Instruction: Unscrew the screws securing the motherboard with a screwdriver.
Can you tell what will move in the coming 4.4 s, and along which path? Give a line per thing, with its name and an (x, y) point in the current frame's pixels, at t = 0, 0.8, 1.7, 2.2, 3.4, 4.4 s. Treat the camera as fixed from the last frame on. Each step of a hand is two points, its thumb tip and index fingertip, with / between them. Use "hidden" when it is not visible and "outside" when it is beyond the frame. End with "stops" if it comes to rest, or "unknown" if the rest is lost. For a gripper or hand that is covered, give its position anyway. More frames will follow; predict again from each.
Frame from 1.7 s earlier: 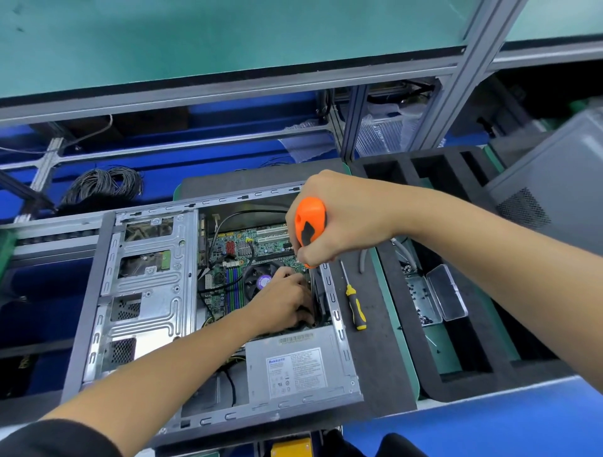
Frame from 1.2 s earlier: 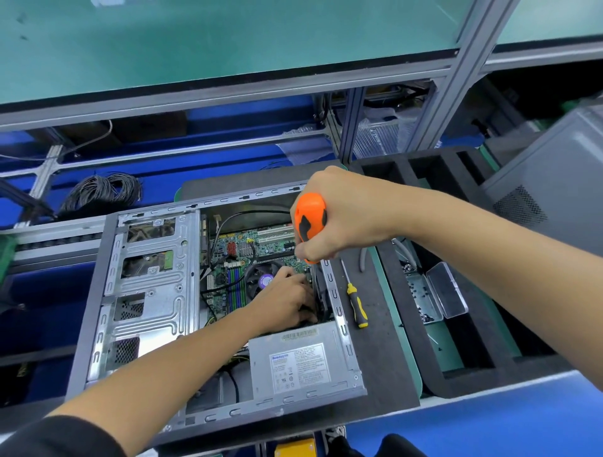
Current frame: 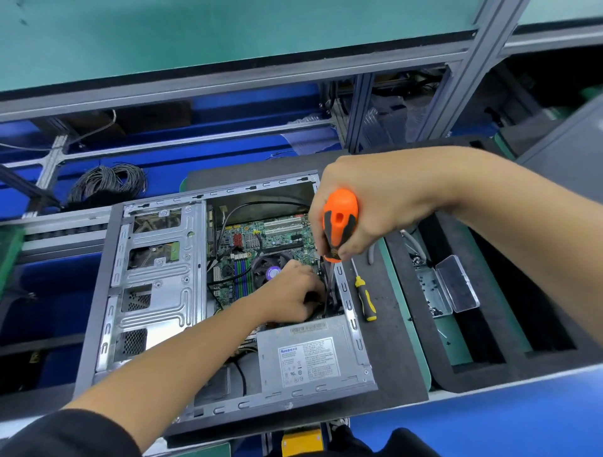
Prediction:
orange and black long screwdriver: (336, 232) (326, 233) (333, 263) (336, 263) (328, 264) (335, 258)
left hand: (310, 301)/(314, 304) (328, 302)/(323, 301) (327, 283)/(340, 262) (335, 279)/(341, 282) (302, 300)/(312, 302) (303, 303)/(299, 301)
right hand: (335, 260)/(313, 254) (304, 260)/(342, 251) (330, 259)/(324, 261) (294, 250)/(320, 235) (310, 245)/(312, 241) (326, 234)/(330, 236)

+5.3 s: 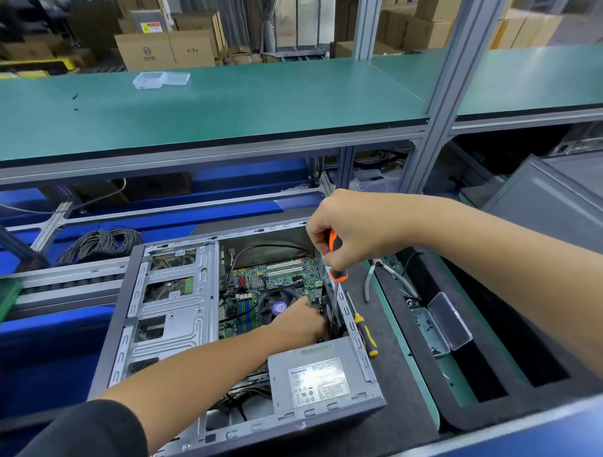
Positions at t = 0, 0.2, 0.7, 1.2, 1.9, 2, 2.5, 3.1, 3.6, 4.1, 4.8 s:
orange and black long screwdriver: (337, 271) (338, 275) (339, 275) (342, 278) (344, 278) (343, 278) (346, 278) (346, 287) (346, 286) (341, 288) (342, 293)
left hand: (312, 323)/(305, 329) (312, 322)/(306, 331) (317, 321)/(311, 330) (315, 326)/(310, 330) (318, 324)/(309, 332) (317, 324)/(309, 333) (318, 322)/(310, 333) (315, 324)/(310, 332) (313, 324)/(308, 330) (301, 330)/(300, 338) (306, 339)/(315, 329)
right hand: (327, 256)/(333, 253) (326, 258)/(332, 255) (328, 258)/(332, 255) (330, 261)/(336, 258) (335, 260)/(342, 258) (335, 260)/(342, 258) (331, 258)/(349, 259) (327, 269)/(340, 265) (332, 267)/(342, 266) (324, 271)/(335, 270) (323, 282)/(337, 276)

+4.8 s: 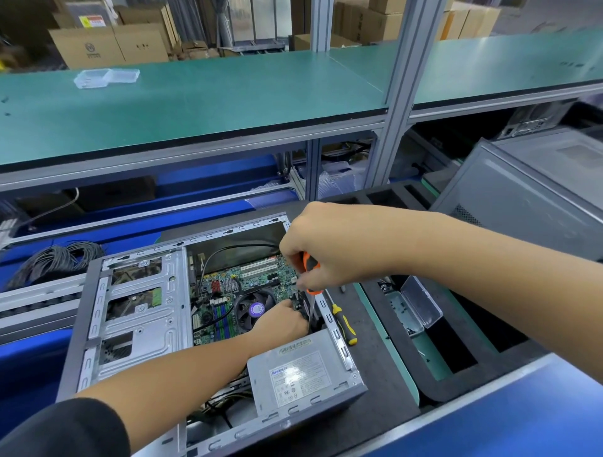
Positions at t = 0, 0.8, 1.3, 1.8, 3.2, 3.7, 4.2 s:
orange and black long screwdriver: (313, 287) (317, 282) (305, 281) (298, 274) (320, 273) (315, 268) (323, 264)
left hand: (286, 336)/(293, 325) (293, 316)/(297, 319) (322, 294)/(342, 272) (321, 276)/(315, 284) (310, 271)/(328, 271) (332, 281)/(343, 264) (324, 266)/(333, 274)
right hand: (293, 279)/(307, 271) (296, 249)/(321, 254) (272, 262)/(280, 265) (263, 252)/(320, 254) (295, 268)/(329, 268) (314, 274)/(339, 264) (302, 244)/(316, 238)

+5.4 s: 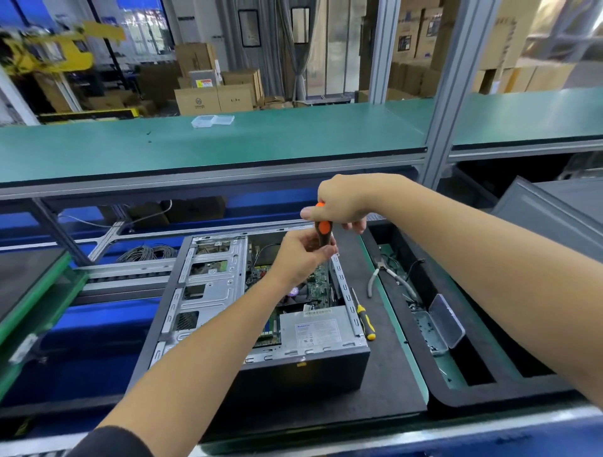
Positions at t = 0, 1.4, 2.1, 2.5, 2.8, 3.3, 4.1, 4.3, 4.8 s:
orange and black long screwdriver: (324, 236) (333, 247) (339, 246) (340, 246) (336, 247) (328, 245) (326, 247) (331, 248) (331, 247)
left hand: (333, 248)/(334, 246) (337, 265)/(345, 250) (340, 265)/(341, 272) (347, 266)/(331, 272) (333, 274)/(346, 279) (332, 277)/(335, 289) (328, 278)/(340, 283) (332, 280)/(340, 285) (340, 281)/(339, 288)
right hand: (298, 209)/(335, 219) (326, 227)/(332, 226) (319, 218)/(332, 220) (324, 222)/(343, 223) (340, 231)/(331, 232) (298, 212)/(334, 217) (331, 223)/(321, 234) (308, 227)/(316, 230) (310, 213)/(336, 223)

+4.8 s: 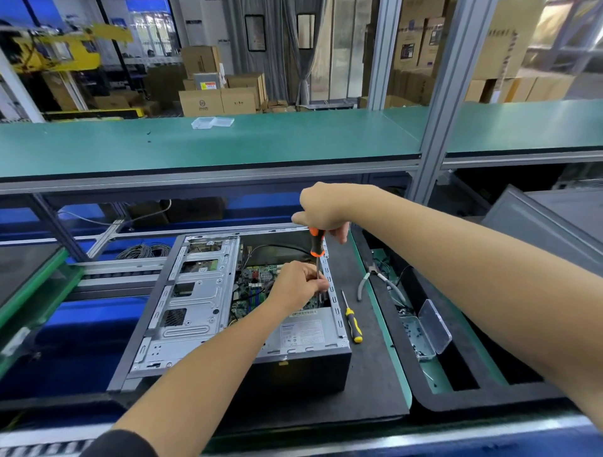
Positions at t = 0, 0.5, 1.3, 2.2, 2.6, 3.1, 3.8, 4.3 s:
left hand: (325, 283)/(325, 290) (317, 279)/(325, 281) (332, 282)/(311, 284) (330, 282)/(310, 284) (331, 280)/(310, 282) (324, 285)/(315, 294) (327, 284)/(305, 288) (325, 281)/(303, 287)
right hand: (296, 214)/(320, 225) (324, 228)/(304, 240) (295, 232)/(323, 231) (316, 221)/(310, 232) (298, 224)/(324, 226) (314, 232)/(299, 235) (314, 234)/(296, 225) (292, 230)/(310, 223)

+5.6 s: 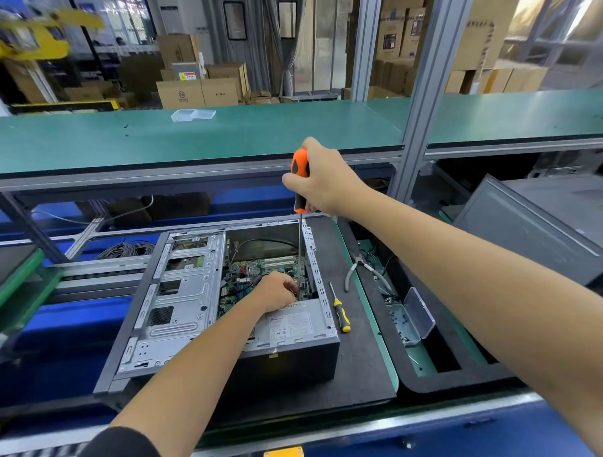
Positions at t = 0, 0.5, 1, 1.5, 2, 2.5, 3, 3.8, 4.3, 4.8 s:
orange and black long screwdriver: (300, 205) (299, 193) (314, 156) (385, 172) (419, 238) (417, 242) (414, 172) (280, 160) (292, 186) (296, 195)
left hand: (291, 298)/(298, 295) (299, 299)/(302, 299) (302, 270)/(303, 277) (376, 281)/(381, 283) (419, 329)/(412, 325) (410, 321)/(408, 320) (398, 268)/(406, 271) (280, 245)/(282, 250) (290, 253)/(289, 256) (297, 257)/(299, 258)
right hand: (286, 173)/(304, 167) (283, 154)/(302, 147) (302, 107)/(321, 105) (381, 131)/(396, 123) (422, 209)/(434, 207) (423, 212)/(434, 209) (422, 131)/(433, 131) (265, 122)/(279, 118) (278, 158)/(291, 154) (282, 170)/(293, 164)

